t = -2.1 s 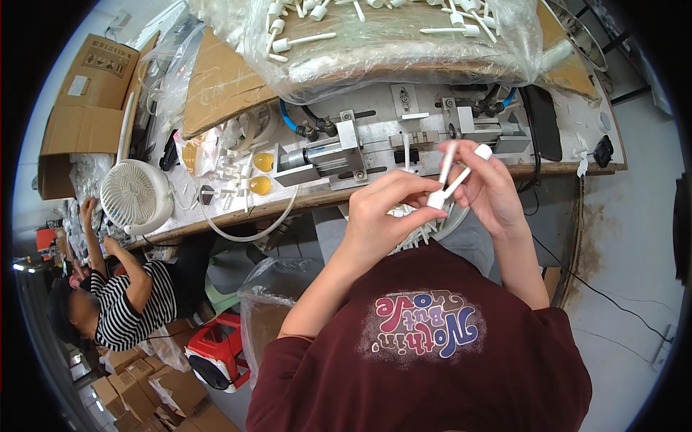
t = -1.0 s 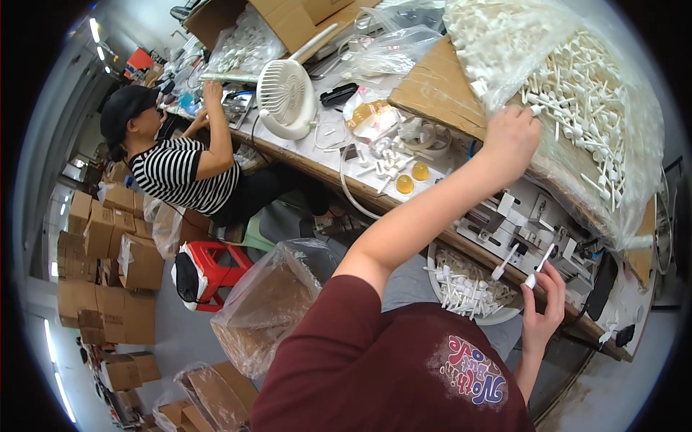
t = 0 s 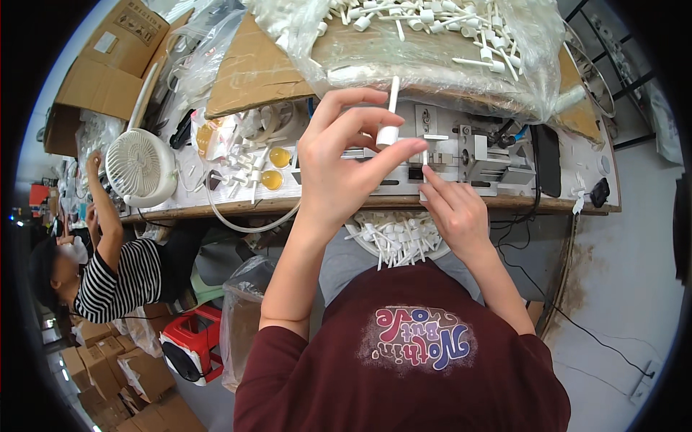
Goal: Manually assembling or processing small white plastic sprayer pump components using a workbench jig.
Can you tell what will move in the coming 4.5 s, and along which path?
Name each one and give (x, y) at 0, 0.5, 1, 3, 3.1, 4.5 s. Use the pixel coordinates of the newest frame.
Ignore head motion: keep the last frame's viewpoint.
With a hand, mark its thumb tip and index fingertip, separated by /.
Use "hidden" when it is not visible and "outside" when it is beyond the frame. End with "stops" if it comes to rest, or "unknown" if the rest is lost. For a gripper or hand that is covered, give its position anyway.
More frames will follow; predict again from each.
white plastic pump part: (390, 117) (405, 151) (413, 168) (414, 206) (417, 211) hidden
left hand: (407, 143)/(395, 121) (406, 185)/(412, 157) (411, 206)/(417, 186) (410, 240)/(412, 235) (410, 241)/(412, 236) (389, 69)/(389, 48)
right hand: (429, 200)/(428, 187) (430, 197)/(425, 185) (501, 81)/(499, 64) (376, 29)/(388, 0) (370, 26)/outside (437, 204)/(441, 186)

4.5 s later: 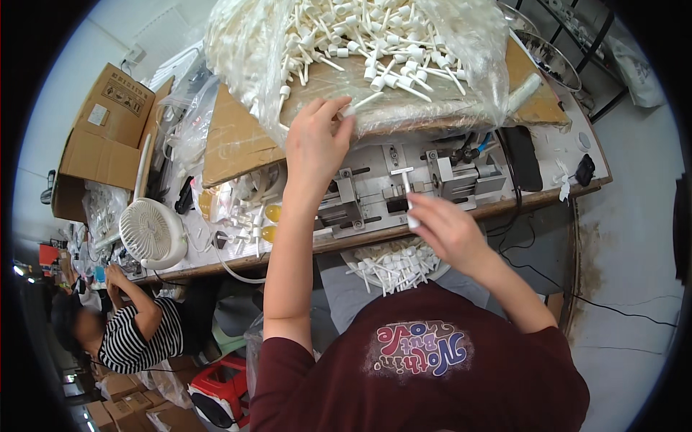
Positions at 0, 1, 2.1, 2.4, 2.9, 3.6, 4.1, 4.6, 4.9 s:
white plastic pump part: (362, 104) (394, 197) (395, 185) (397, 187) hidden hidden hidden hidden hidden
white plastic pump part: hidden hidden hidden (418, 55) (387, 194) (396, 189) hidden hidden hidden
white plastic pump part: hidden hidden hidden hidden (426, 171) (440, 176) (398, 200) (395, 185) (399, 204)
white plastic pump part: hidden hidden hidden (441, 58) (450, 206) (461, 208) (459, 204) (451, 203) (421, 210)
left hand: (350, 118)/(345, 98) (398, 237)/(399, 219) (402, 226)/(404, 211) (417, 230)/(413, 205) (405, 213)/(394, 192) (407, 228)/(404, 209) (401, 230)/(402, 207) (402, 227)/(404, 211) (390, 162)/(386, 154)
right hand: (417, 230)/(416, 213) (398, 82)/(371, 60) (377, 73)/(370, 65) (415, 62)/(415, 46) (427, 194)/(420, 183) (442, 193)/(432, 177) (441, 190)/(439, 165) (431, 219)/(448, 188) (425, 233)/(425, 217)

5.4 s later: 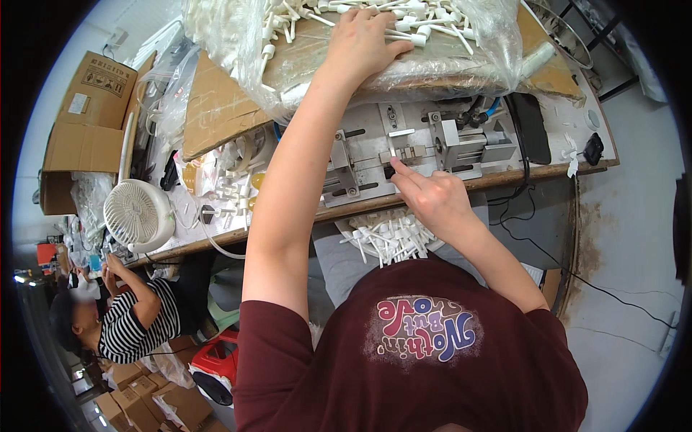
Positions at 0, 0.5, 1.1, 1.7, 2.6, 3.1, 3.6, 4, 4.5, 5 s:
white plastic pump part: hidden hidden (416, 119) (392, 152) hidden hidden hidden hidden hidden hidden
white plastic pump part: hidden (374, 38) (402, 87) (365, 120) (392, 158) (393, 152) hidden hidden hidden hidden
white plastic pump part: hidden (399, 41) (399, 41) (399, 41) (395, 40) (432, 104) (393, 158) (392, 148) (394, 152) (381, 200)
left hand: (398, 39)/(391, 14) (382, 44)/(362, 29) (392, 117)/(414, 142) (369, 149)/(356, 120) (400, 198)/(399, 179) (405, 195)/(402, 179) (322, 46)/(308, 24) (293, 29)/(235, 25) (275, 3)/(235, 14) (316, 20)/(277, 18)
right hand: (407, 190)/(402, 181) (398, 198)/(400, 187) (398, 188)/(404, 153) (410, 197)/(400, 185) (411, 43)/(410, 33) (427, 130)/(425, 108) (409, 199)/(401, 185) (407, 193)/(407, 190) (404, 195)/(402, 185) (391, 240)/(391, 228)

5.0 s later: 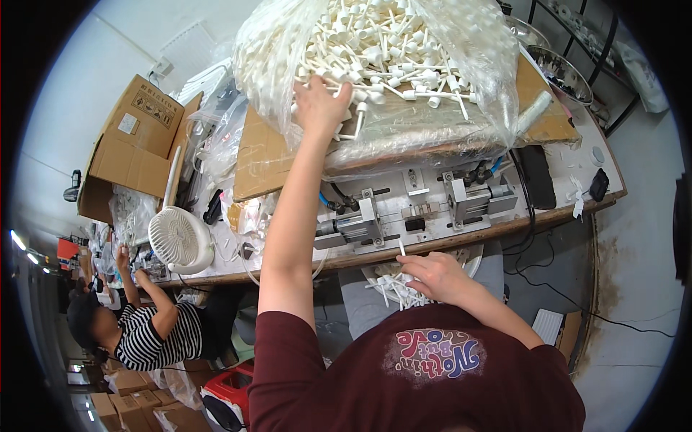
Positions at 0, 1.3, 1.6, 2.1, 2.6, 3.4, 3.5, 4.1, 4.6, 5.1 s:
white plastic pump part: hidden hidden hidden hidden hidden (419, 222) (414, 213) (413, 208) hidden hidden
white plastic pump part: hidden hidden hidden hidden hidden (384, 194) (378, 217) (377, 234) (421, 225) (412, 204)
white plastic pump part: hidden hidden hidden (383, 88) (375, 74) (363, 188) (360, 184) (360, 199) (381, 216) (402, 217)
left hand: (350, 88)/(316, 82) (386, 127)/(386, 115) (381, 131)/(362, 125) (388, 98)/(373, 102) (380, 86)/(380, 94) (374, 200)/(385, 210) (367, 201)/(379, 213) (363, 215)/(382, 222) (383, 229)/(388, 215) (406, 245)/(399, 210)
right hand: (410, 285)/(410, 274) (418, 300)/(415, 282) (421, 298)/(419, 281) (424, 249)/(423, 234) (439, 227)/(435, 212) (430, 252)/(426, 239) (429, 250)/(422, 239) (421, 245)/(418, 234) stops

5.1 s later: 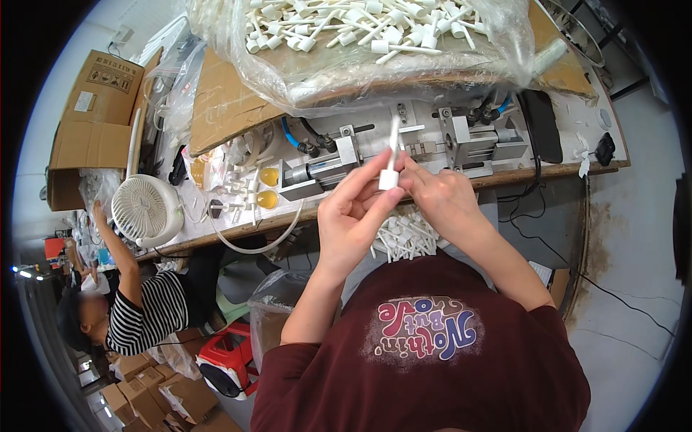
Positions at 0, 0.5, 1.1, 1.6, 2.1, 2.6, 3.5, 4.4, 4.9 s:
white plastic pump part: (390, 160) (397, 160) (403, 146) hidden hidden hidden hidden hidden hidden
white plastic pump part: (402, 49) (397, 46) (435, 96) (405, 167) (403, 145) (408, 211) hidden hidden hidden
white plastic pump part: hidden hidden (433, 72) (458, 144) (463, 165) (406, 162) (413, 199) hidden hidden
white plastic pump part: hidden hidden hidden hidden hidden (377, 25) (362, 114) (401, 142) (406, 208)
white plastic pump part: hidden hidden hidden hidden hidden hidden hidden outside (393, 166)
left hand: (397, 195)/(387, 152) (405, 196)/(403, 176) (414, 191)/(409, 170) (409, 200)/(409, 180) (412, 193)/(412, 175) (376, 33)/(369, 22) (370, 138)/(371, 105) (411, 192)/(409, 172) (380, 176)/(375, 151)
right hand: (418, 192)/(413, 180) (415, 41)/(415, 32) (430, 98)/(431, 107) (443, 149)/(432, 139) (463, 174)/(457, 149) (424, 197)/(419, 183) (377, 47)/(381, 24) (400, 11)/(414, 29) (436, 168)/(446, 165)

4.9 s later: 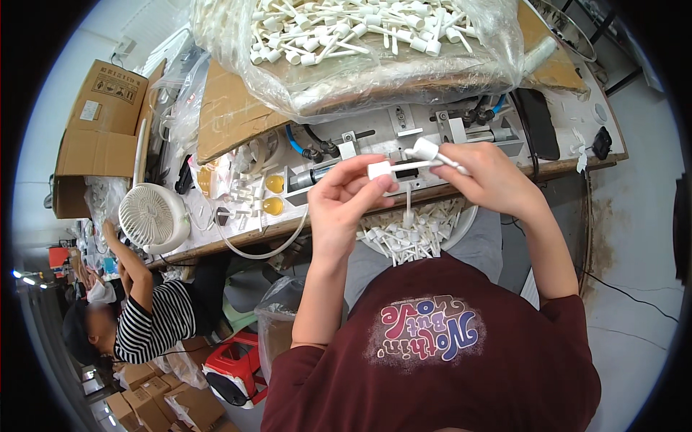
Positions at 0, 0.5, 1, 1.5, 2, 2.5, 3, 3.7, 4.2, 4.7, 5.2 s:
white plastic pump part: (395, 168) (408, 172) (404, 148) hidden hidden hidden hidden hidden hidden hidden hidden
white plastic pump part: hidden (449, 161) (462, 178) (406, 168) (404, 149) (412, 193) hidden hidden hidden hidden hidden
white plastic pump part: (435, 154) (459, 153) (472, 156) (455, 157) (444, 191) (416, 212) (403, 151) hidden hidden hidden hidden
white plastic pump part: hidden hidden hidden hidden hidden hidden (467, 201) (450, 202) (426, 178) (404, 160) (404, 154)
white plastic pump part: hidden hidden hidden hidden hidden hidden (472, 212) (457, 212) (416, 183) (438, 183) (446, 175)
left hand: (382, 178)/(377, 154) (413, 202)/(412, 184) (416, 197)/(412, 175) (411, 199)/(411, 177) (413, 194)/(410, 175) (410, 237)/(413, 211) (414, 194)/(412, 177) (445, 236)/(447, 196) (425, 208)/(424, 183) (414, 199)/(413, 181) (416, 193)/(412, 172)
right hand: (435, 168)/(445, 165) (453, 165)/(449, 181) (460, 166)/(454, 184) (447, 165)/(441, 185) (440, 202)/(446, 207) (440, 201)/(436, 179) (484, 149)/(477, 183) (480, 142)/(462, 173) (432, 181)/(422, 184) (451, 191)/(452, 185) (446, 202)/(448, 181)

